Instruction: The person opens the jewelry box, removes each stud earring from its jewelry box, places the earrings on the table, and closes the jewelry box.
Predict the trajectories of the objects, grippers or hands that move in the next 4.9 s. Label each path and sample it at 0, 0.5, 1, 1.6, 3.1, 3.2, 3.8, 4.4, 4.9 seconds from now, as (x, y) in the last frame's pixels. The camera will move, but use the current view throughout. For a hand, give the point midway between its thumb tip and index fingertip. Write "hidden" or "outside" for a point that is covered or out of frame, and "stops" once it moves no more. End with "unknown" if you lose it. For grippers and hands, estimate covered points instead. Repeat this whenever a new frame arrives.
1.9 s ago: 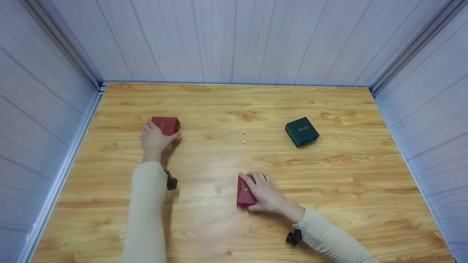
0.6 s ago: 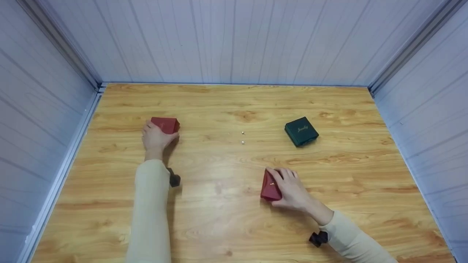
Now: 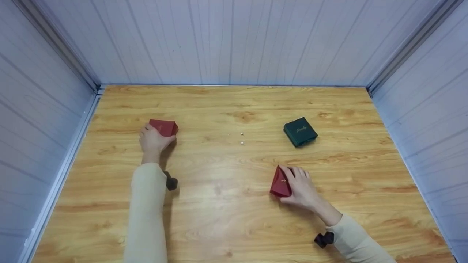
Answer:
red jewelry box: (282, 182) (291, 177) (301, 171) (314, 163) (333, 141) (334, 138) (333, 133) stops
red jewelry box lid with gold lettering: (162, 128) (170, 127) (179, 131) (195, 142) (234, 182) (237, 185) (247, 194) (253, 196) (255, 195)
red jewelry box base with black insert: (164, 130) (171, 130) (181, 134) (197, 145) (235, 184) (238, 188) (248, 197) (253, 199) (256, 198)
left hand: (159, 129) (166, 129) (176, 132) (192, 142) (232, 181) (235, 184) (244, 193) (251, 196) (253, 195)
right hand: (277, 180) (286, 174) (298, 168) (311, 158) (332, 137) (333, 135) (332, 128) stops

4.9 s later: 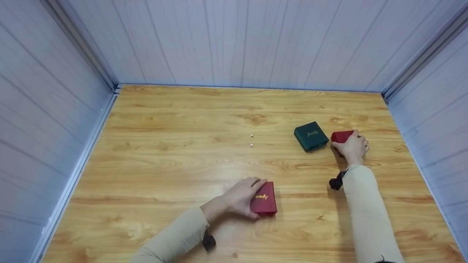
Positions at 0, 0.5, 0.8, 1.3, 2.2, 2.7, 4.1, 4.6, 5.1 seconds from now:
right hand: (342, 135) (341, 135) (340, 134) (341, 134) (337, 138) (328, 145) (291, 180) (283, 191) (274, 194)

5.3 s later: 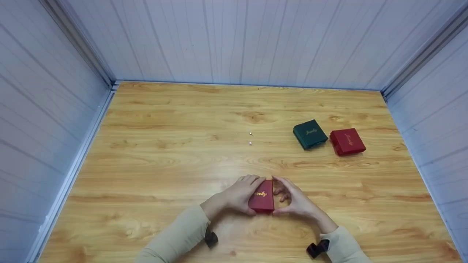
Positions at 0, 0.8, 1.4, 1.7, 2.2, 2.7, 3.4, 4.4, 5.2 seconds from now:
red jewelry box lid with gold lettering: (260, 194) (260, 194) (261, 194) (260, 195) (260, 194) (260, 194) (260, 194) (255, 190) (238, 185)
left hand: (259, 194) (259, 194) (259, 194) (259, 194) (259, 194) (259, 193) (259, 194) (255, 190) (237, 184)

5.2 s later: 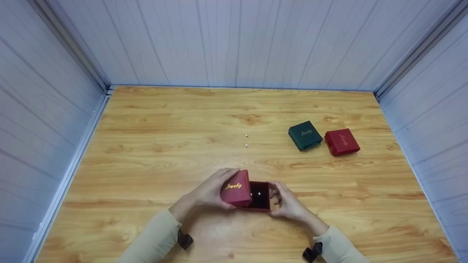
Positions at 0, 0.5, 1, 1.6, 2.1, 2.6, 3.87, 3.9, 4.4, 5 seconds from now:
red jewelry box lid with gold lettering: (235, 187) (226, 185) (223, 185) stops
left hand: (234, 187) (226, 185) (223, 186) (221, 188) (220, 188) (224, 184) (244, 185) (244, 185) (248, 187) (249, 190)

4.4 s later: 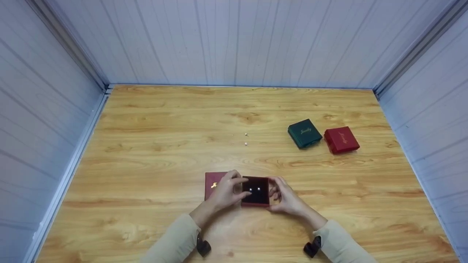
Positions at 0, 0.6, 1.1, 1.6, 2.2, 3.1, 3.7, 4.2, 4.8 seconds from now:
pearl stud earring: (250, 189) (250, 189) (250, 189) (250, 189) (251, 189) (252, 171) (255, 159) (259, 151) hidden
left hand: (247, 186) (248, 188) (250, 189) (250, 189) (250, 187) (250, 171) (253, 158) (256, 149) (255, 140)

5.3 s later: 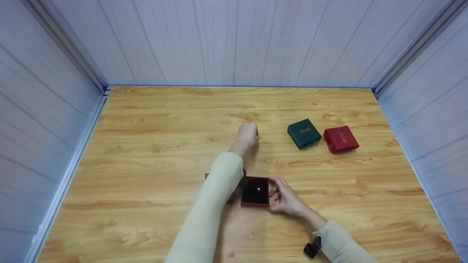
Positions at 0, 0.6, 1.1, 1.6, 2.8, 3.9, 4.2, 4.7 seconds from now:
left hand: (256, 135) (255, 131) (255, 131) (257, 132) (259, 133) (257, 142) (254, 151) (255, 169)

